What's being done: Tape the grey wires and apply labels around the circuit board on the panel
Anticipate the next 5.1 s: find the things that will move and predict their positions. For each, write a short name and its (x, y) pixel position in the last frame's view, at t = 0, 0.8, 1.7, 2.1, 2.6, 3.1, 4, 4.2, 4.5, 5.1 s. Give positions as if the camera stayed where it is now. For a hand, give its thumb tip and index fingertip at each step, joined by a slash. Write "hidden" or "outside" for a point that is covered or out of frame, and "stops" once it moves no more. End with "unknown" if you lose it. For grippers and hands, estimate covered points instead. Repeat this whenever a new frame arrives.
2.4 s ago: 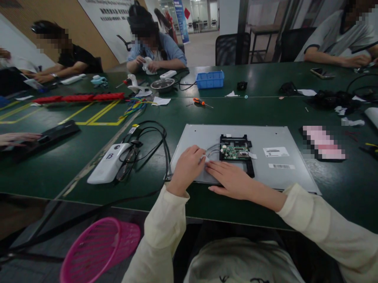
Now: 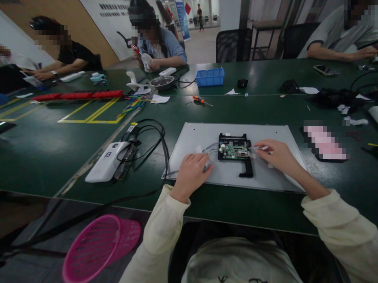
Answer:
long white tape strip: (200, 152) (188, 145) (190, 151) stops
short white tape piece: (253, 152) (267, 143) (270, 144) (269, 143) (269, 143) (270, 142) (267, 145) stops
tiny white tape piece: (228, 134) (228, 134) (228, 133) (228, 133) hidden hidden (214, 122) stops
left hand: (211, 166)/(211, 161) (194, 154)/(197, 155) (225, 132)/(228, 128) (228, 135)/(229, 135) (225, 124)/(227, 126) (215, 120)/(215, 124) (196, 136)/(196, 130) unknown
right hand: (258, 151)/(253, 148) (272, 144)/(270, 141) (276, 141)/(266, 138) (275, 143)/(264, 139) (274, 142)/(264, 139) (275, 142)/(266, 138) (271, 145)/(262, 141) (270, 145)/(262, 140) (269, 145)/(262, 140) (276, 143)/(266, 138)

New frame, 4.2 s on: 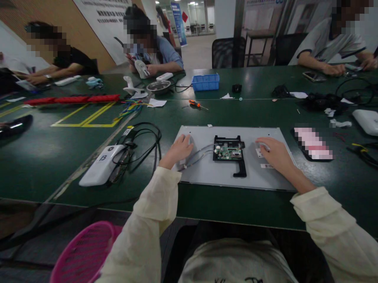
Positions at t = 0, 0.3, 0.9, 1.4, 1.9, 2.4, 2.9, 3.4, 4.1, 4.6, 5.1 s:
short white tape piece: (259, 146) (259, 146) (261, 146) (262, 146) (262, 146) (262, 146) (262, 147) (261, 146) (249, 151) (244, 155) (244, 155)
right hand: (262, 147)/(255, 143) (262, 147)/(255, 143) (267, 144)/(258, 141) (269, 141)/(262, 137) (267, 143)/(263, 139) (266, 147)/(261, 144) (265, 148)/(263, 145) (263, 147)/(261, 143) (251, 152)/(248, 151) (248, 155)/(245, 152) (247, 158)/(242, 155)

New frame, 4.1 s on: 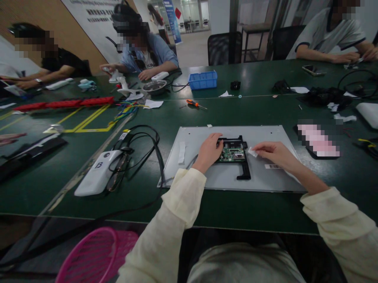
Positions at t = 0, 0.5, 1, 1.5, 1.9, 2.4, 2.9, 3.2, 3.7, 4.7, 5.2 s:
right hand: (256, 153)/(251, 151) (251, 155)/(249, 152) (251, 159)/(246, 155) (251, 159)/(246, 155) (250, 159)/(246, 156) (253, 156)/(247, 154) (254, 157)/(246, 157) (257, 154)/(249, 155) (258, 152)/(252, 153) stops

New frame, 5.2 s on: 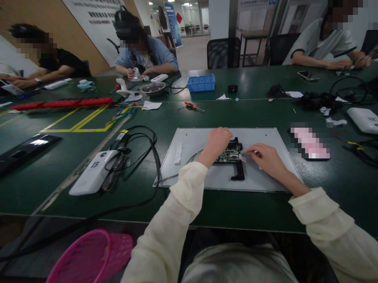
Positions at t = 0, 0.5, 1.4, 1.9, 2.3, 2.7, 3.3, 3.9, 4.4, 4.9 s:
long white tape strip: (178, 153) (178, 153) (178, 153) (178, 153) (178, 153) (177, 154) (177, 154) (188, 152) (192, 165) (195, 169)
left hand: (230, 136)/(230, 138) (229, 140)/(229, 143) (231, 139)/(231, 141) (230, 140)/(232, 142) (231, 137)/(231, 139) (210, 133)/(213, 130) (179, 153)/(182, 148) (180, 143)/(181, 143) (189, 156)/(190, 157) (193, 161)/(196, 158)
right hand: (252, 154)/(246, 154) (252, 154)/(246, 155) (253, 154)/(246, 155) (253, 154)/(246, 155) (253, 154)/(246, 154) (253, 154)/(247, 155) (252, 156)/(246, 156) (252, 153)/(244, 150) (205, 194)/(197, 172) (201, 197)/(196, 176)

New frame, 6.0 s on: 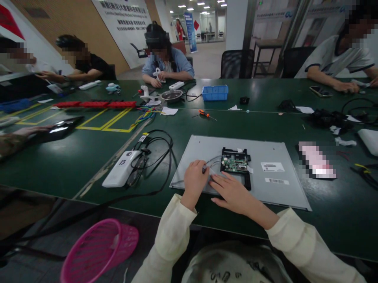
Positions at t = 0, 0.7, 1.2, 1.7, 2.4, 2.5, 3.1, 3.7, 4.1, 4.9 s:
long white tape strip: (209, 171) (208, 171) (208, 166) (209, 164) (211, 170) (211, 172) (208, 166) (202, 152) (199, 152) (199, 158)
short white tape piece: (250, 170) (250, 170) (250, 170) (250, 170) (250, 170) (250, 170) (251, 169) (253, 167) (268, 160) hidden
left hand: (207, 168)/(208, 167) (206, 168)/(207, 166) (204, 164)/(206, 162) (203, 164)/(205, 161) (207, 170)/(207, 168) (207, 170)/(208, 168) (216, 174)/(215, 167) (208, 163)/(212, 160) (204, 161)/(206, 161) (231, 174)/(233, 158)
right hand: (213, 200)/(209, 185) (215, 196)/(209, 185) (219, 189)/(211, 182) (219, 187)/(212, 184) (219, 191)/(214, 191) (219, 191)/(214, 192) (255, 171)/(250, 165) (253, 170)/(251, 165) (272, 158)/(270, 156) (243, 154)/(240, 150)

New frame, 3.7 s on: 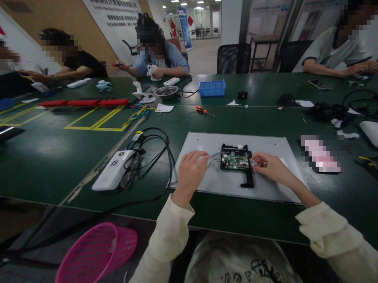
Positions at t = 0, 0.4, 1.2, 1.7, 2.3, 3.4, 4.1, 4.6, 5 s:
long white tape strip: (200, 149) (196, 149) (197, 156) (197, 156) (197, 156) (204, 158) (197, 154) stops
short white tape piece: (254, 164) (270, 156) hidden hidden (273, 157) (273, 157) (273, 157) (273, 157) hidden
tiny white tape piece: (240, 146) (240, 146) (242, 147) (250, 140) (256, 142) stops
left hand: (206, 161)/(211, 158) (202, 159)/(204, 159) (232, 172)/(233, 155) (233, 172)/(234, 156) (237, 175)/(237, 158) (206, 161)/(206, 151) (228, 185)/(221, 165) (225, 183)/(218, 165) (229, 175)/(226, 156)
right hand: (255, 166)/(252, 161) (274, 154)/(272, 152) (244, 150)/(240, 147) (252, 142)/(247, 141) (252, 157)/(247, 148) (249, 162)/(245, 152) (247, 161)/(242, 152) (244, 160)/(240, 151) (253, 155)/(248, 147)

